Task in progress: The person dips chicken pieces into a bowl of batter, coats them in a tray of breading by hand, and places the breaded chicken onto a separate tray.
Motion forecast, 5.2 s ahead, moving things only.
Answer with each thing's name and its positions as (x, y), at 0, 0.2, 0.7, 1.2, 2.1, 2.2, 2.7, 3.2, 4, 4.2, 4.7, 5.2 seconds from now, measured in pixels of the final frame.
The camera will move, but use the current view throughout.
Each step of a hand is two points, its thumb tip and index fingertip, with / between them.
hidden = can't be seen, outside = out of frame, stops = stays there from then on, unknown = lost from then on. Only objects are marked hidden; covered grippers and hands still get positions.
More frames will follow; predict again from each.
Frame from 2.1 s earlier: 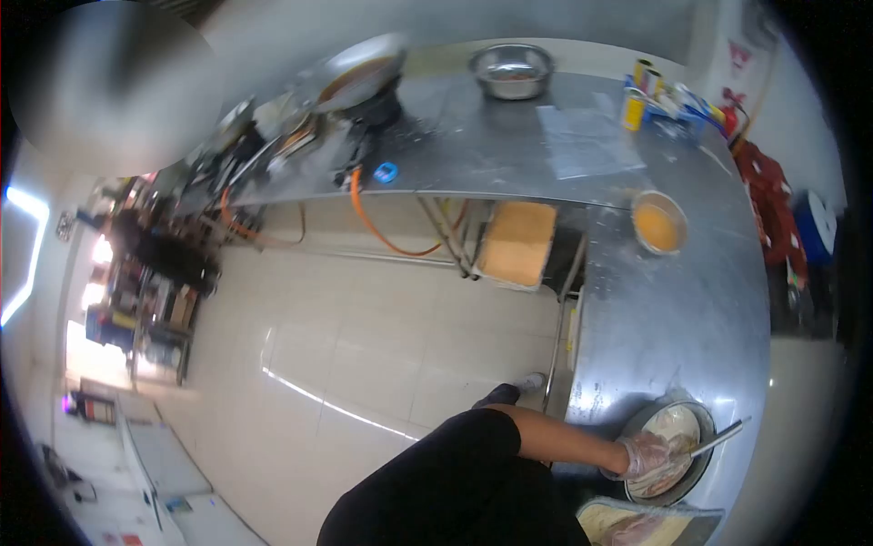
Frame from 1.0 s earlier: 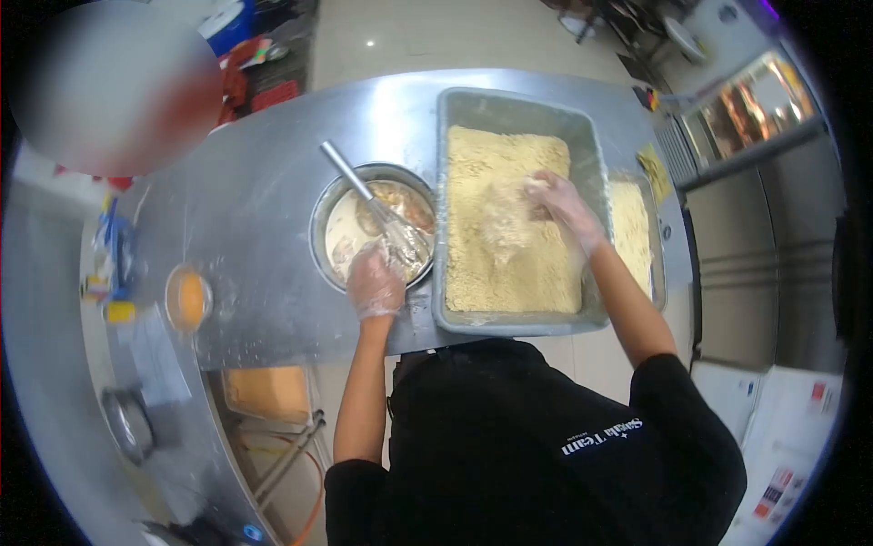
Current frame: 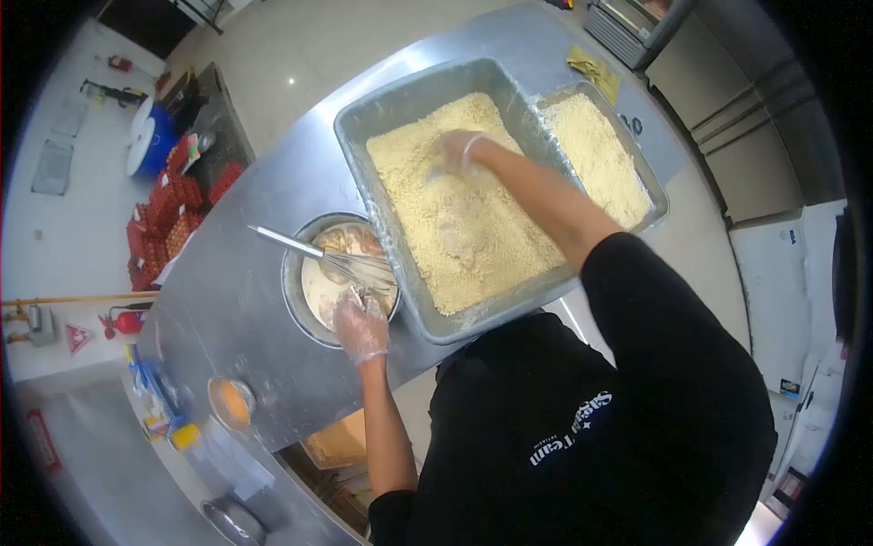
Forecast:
chicken piece: (461, 229) (461, 229) (466, 227) (471, 225) (614, 224) (607, 226) hidden hidden hidden hidden hidden hidden
left hand: (368, 302)/(360, 294) (370, 299)/(359, 296) (370, 301)/(365, 294) (369, 299)/(363, 290) (343, 301)/(325, 295) (338, 304)/(322, 298) (320, 296)/(305, 283) (319, 286)/(315, 277) (345, 282)/(331, 272) (345, 294)/(336, 289) (341, 290)/(334, 281) (331, 294)/(321, 280)
right hand: (437, 171)/(445, 167) (447, 200)/(441, 187) (414, 222)/(416, 195) (463, 215)/(464, 183) (605, 178)/(612, 186) (602, 185)/(614, 195) (592, 168)/(591, 151) (560, 158)/(550, 150) (503, 193)/(500, 186) stops

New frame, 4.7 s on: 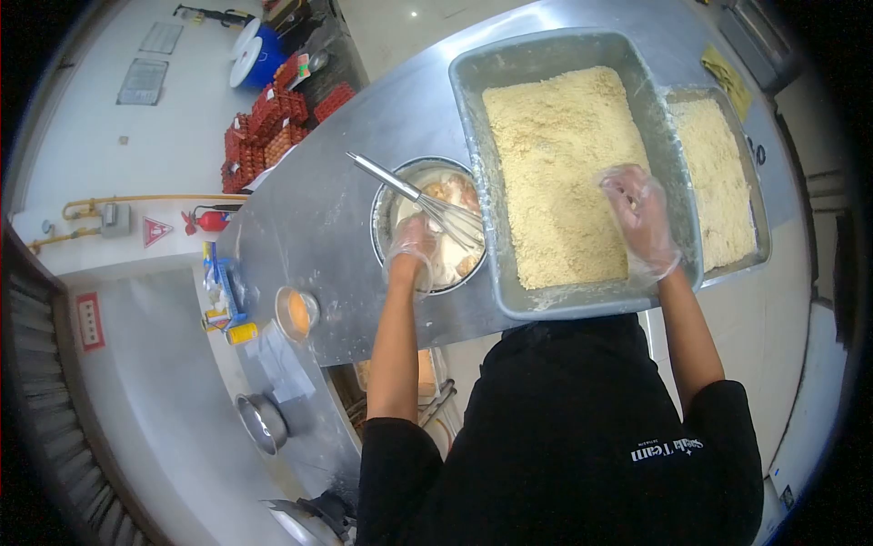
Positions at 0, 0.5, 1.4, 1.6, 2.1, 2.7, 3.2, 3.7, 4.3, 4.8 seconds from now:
chicken piece: hidden (409, 231) (404, 234) (394, 221) (424, 244) (407, 233) (420, 239) (402, 238) (394, 236) (387, 228)
left hand: (429, 235)/(424, 223) (418, 237)/(411, 222) (413, 230)/(409, 218) (405, 220)/(396, 205) (415, 248)/(413, 242) (402, 241)/(403, 228) (427, 240)/(422, 223) (413, 245)/(407, 227) (402, 243)/(400, 224) (390, 229)/(387, 217)

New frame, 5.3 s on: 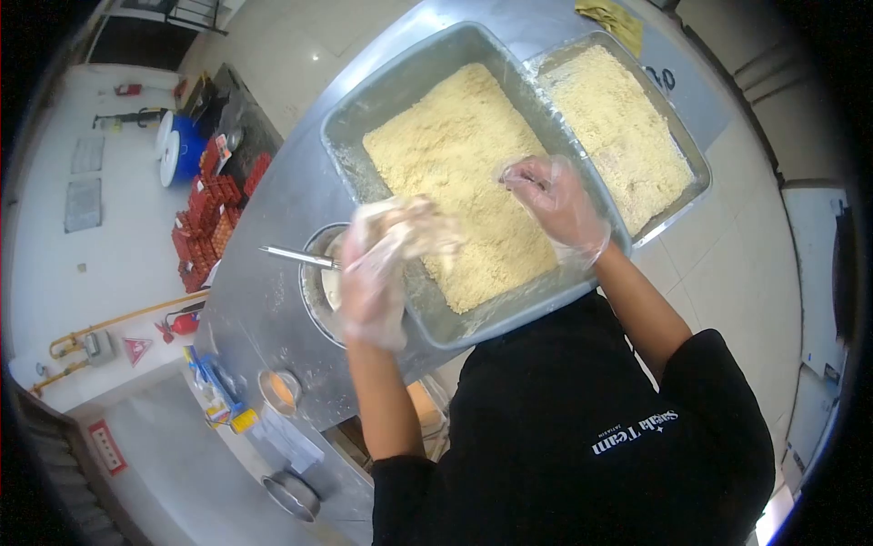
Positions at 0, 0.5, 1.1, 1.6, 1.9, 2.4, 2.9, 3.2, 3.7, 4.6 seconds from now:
chicken piece: (423, 228) (479, 206) (455, 223) stops
left hand: (411, 222)/(409, 202) (457, 195)/(455, 191) (334, 301)/(325, 288) (363, 317)/(344, 300) (368, 313)/(351, 297) stops
right hand: (509, 180)/(507, 179) (532, 195)/(529, 194) (439, 257)/(452, 238) (468, 223)/(450, 207) (432, 202)/(419, 175) (441, 203)/(467, 173) (439, 203)/(454, 188) (423, 234)/(421, 197) (418, 201)/(411, 188) (410, 219)/(410, 191)

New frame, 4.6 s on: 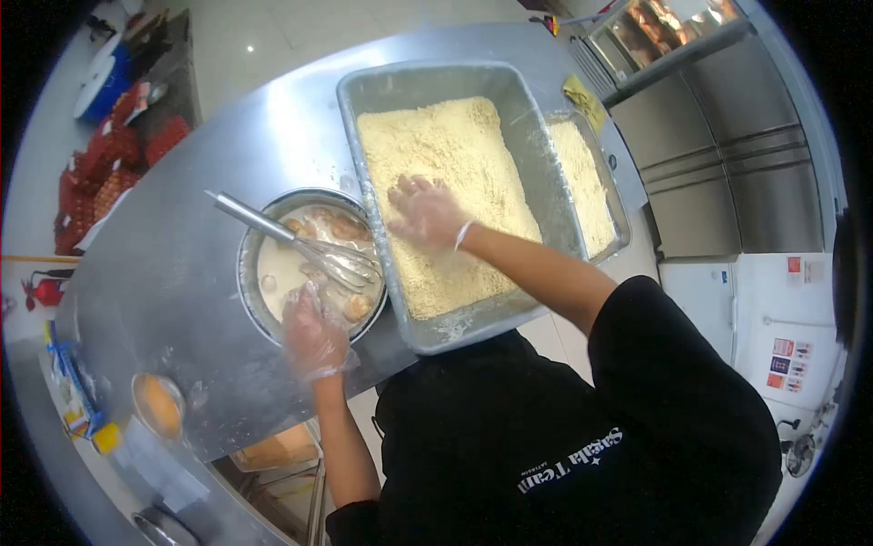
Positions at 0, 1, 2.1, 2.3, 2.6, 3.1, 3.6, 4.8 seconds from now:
right hand: (395, 213)/(395, 186) (429, 304)/(417, 292) (394, 226)/(388, 198) (396, 230)/(392, 200) (394, 223)/(389, 201) (392, 203)/(398, 189) (444, 202)/(439, 170) (426, 232)/(413, 206)

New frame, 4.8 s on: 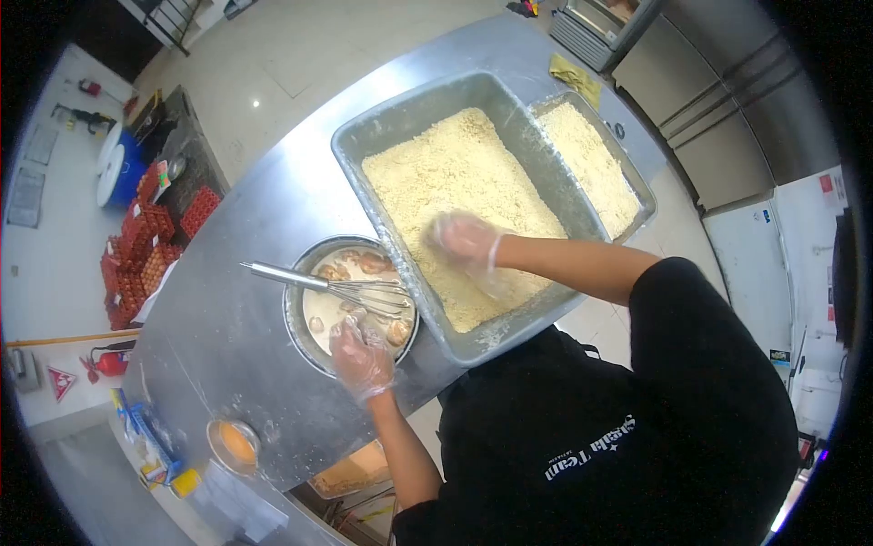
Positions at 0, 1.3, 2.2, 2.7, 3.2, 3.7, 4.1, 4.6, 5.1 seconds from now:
chicken piece: hidden hidden (338, 336) (343, 331) (309, 314) (355, 326) (323, 317) (329, 325) (348, 294)
left hand: (364, 330)/(354, 318) (360, 331)/(341, 314) (351, 344)/(335, 338) (349, 330)/(334, 316) (335, 334)/(309, 318) (373, 330)/(350, 308) (332, 317)/(329, 311) (335, 328)/(322, 322) (344, 295)/(329, 280)
right hand: (448, 251)/(431, 229) (616, 138)/(618, 119) (587, 140)/(579, 128) (551, 162)/(539, 162) (520, 184)/(517, 176) (524, 179)/(521, 175) stops

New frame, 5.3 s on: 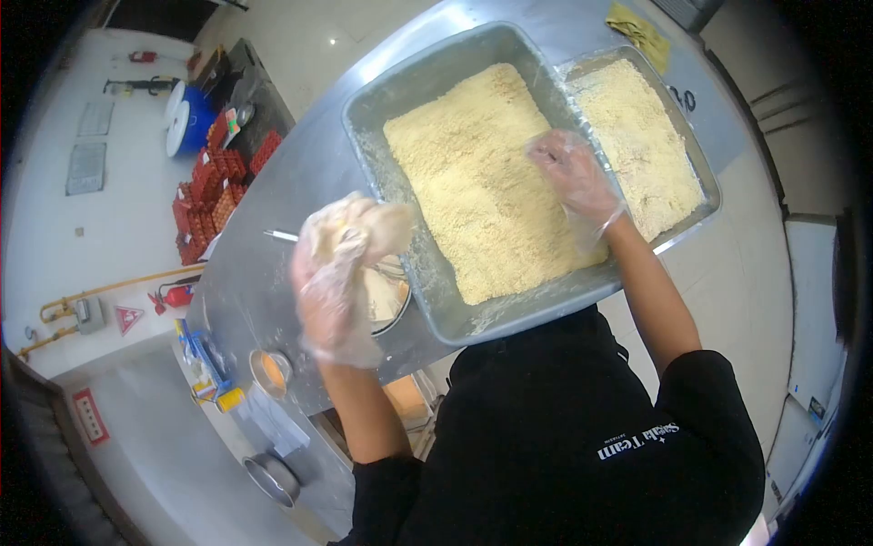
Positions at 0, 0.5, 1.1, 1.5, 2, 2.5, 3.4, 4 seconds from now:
chicken piece: (375, 227) (473, 177) hidden hidden hidden (474, 206) hidden hidden
left hand: (357, 229)/(351, 197) (447, 168)/(449, 163) (311, 214)/(297, 201) (348, 296)/(340, 287) (344, 290)/(334, 282) stops
right hand: (536, 155)/(538, 152) (525, 225)/(523, 216) (433, 193)/(437, 187) (491, 113)/(506, 115) (423, 181)/(418, 159) (454, 187)/(481, 159) (444, 206)/(452, 166) (438, 237)/(424, 211)

